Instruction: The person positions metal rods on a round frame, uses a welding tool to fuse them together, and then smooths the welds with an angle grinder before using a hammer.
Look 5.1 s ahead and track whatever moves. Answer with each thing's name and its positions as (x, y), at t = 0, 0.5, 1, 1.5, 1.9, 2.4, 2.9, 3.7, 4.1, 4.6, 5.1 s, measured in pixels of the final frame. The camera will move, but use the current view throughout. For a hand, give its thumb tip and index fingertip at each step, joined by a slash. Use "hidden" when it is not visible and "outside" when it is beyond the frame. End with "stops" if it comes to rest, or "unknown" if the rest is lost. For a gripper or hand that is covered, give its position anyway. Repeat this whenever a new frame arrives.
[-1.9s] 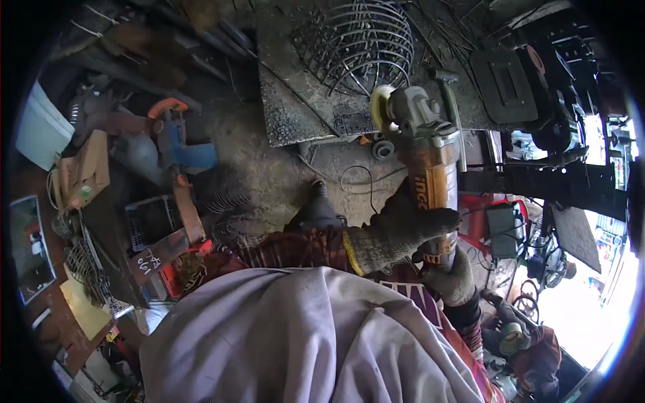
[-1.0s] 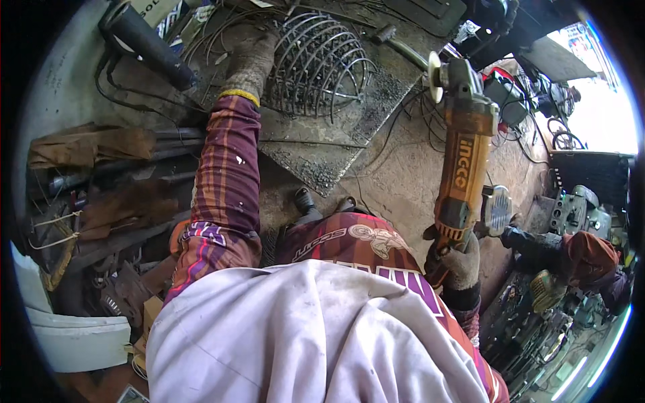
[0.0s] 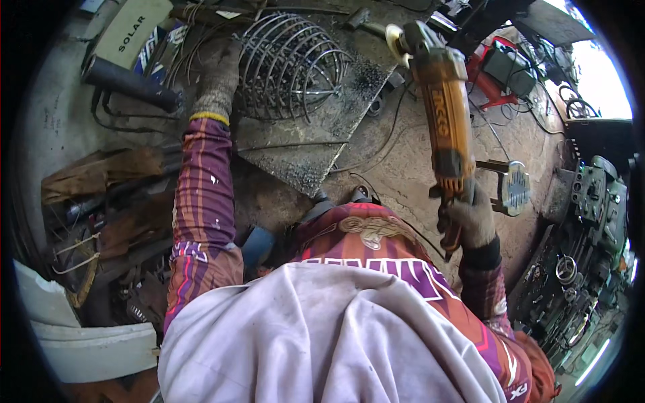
orange angle grinder: (446, 116) (447, 25) (416, 15) (402, 18) (387, 14) (407, 7) stops
round metal rod cage: (290, 65) (295, 55) (295, 55) (295, 55) (295, 55) (274, 84) (285, 70) (286, 67) (281, 77) (274, 88) (274, 87)
metal-handled hammer: (377, 29) (377, 29) (377, 29) (377, 29) (377, 29) (377, 29) (377, 29) (377, 29) (386, 44) (379, 51) (361, 40)
left hand: (238, 40)/(227, 50) (473, 68)/(455, 52) (454, 29)/(430, 31) (408, 62)/(391, 59) (234, 88)/(214, 96) (211, 102)/(200, 111) (205, 86)/(205, 100) (205, 89)/(209, 94) (205, 89)/(203, 97) (195, 102)/(200, 105) (198, 102)/(191, 114)
right hand: (448, 205)/(444, 180) (491, 94)/(451, 94) (462, 80)/(452, 70) (452, 66)/(446, 57) (443, 54)/(436, 44) (381, 80)/(372, 70) (327, 84)/(335, 90) (343, 82)/(343, 79) (406, 62)/(409, 52) (390, 58)/(380, 56) (371, 51)/(363, 46)

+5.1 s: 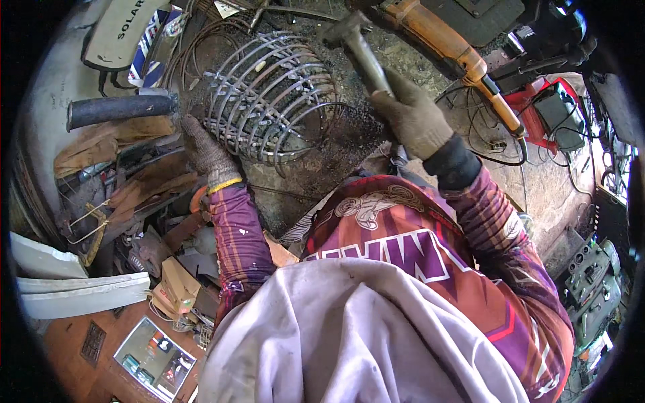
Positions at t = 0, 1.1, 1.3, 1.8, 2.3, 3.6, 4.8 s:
orange angle grinder: (450, 44) (450, 44) (450, 44) (450, 44) (450, 44) (439, 53) (416, 55)
round metal rod cage: (272, 98) (271, 96) (269, 97) (270, 95) (280, 112) stops
metal-handled hammer: (374, 73) (376, 96) (390, 88) (382, 109) (265, 135) (292, 200) (292, 200)
left hand: (188, 117)/(188, 115) (185, 113)/(197, 106) (184, 116)/(191, 112) (192, 116)/(183, 118) (316, 169)/(289, 129) (489, 70)/(473, 58) (444, 65)/(439, 50)
right hand: (376, 99)/(375, 80) (386, 125)/(385, 103) (390, 123)/(389, 102) (392, 140)/(391, 116) (335, 203)/(313, 139) (511, 145)/(513, 110) (498, 112)/(480, 82)

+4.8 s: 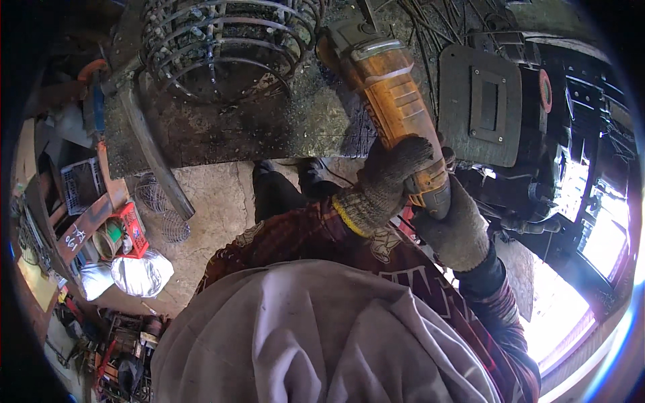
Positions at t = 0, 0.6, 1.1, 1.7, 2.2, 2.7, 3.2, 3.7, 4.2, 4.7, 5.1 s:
orange angle grinder: (398, 111) (390, 105) (390, 107) (387, 104) (455, 128) (419, 133) (419, 123) (416, 101) (426, 116) stops
round metal rod cage: (230, 42) (230, 42) (230, 42) (230, 42) (230, 42) (230, 42) (230, 42) (230, 42) (243, 17) outside outside
left hand: (419, 145)/(421, 127) (408, 136)/(420, 121) (407, 139)/(426, 126) (402, 136)/(416, 120) (483, 184)/(466, 152) (453, 170)/(430, 145) (414, 172)/(405, 146) (178, 13)/outside outside unknown
right hand: (419, 214)/(424, 178) (412, 211)/(425, 178) (410, 213)/(425, 178) (404, 208)/(419, 177) (453, 221)/(440, 193) (394, 227)/(405, 204) (385, 211)/(389, 198) (386, 179)/(395, 166) (251, 150)/(259, 117) (233, 97)/(229, 94) (274, 53)/(269, 76)

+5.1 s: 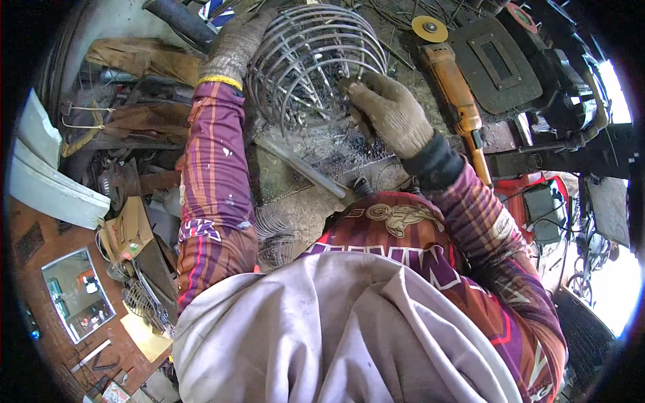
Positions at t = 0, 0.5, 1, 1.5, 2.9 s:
round metal rod cage: (314, 65) (306, 77) stops
metal-handled hammer: (299, 166) (299, 166) (299, 166) (297, 168) (262, 167)
left hand: (267, 15)/(257, 18) (268, 30)/(251, 30) (235, 59)/(222, 58) (312, 159)/(265, 141) (293, 178)/(267, 151)
right hand: (347, 93)/(350, 108) (344, 117)/(350, 120) (383, 116)/(380, 114) (375, 125)/(372, 123) (401, 120)/(399, 112)

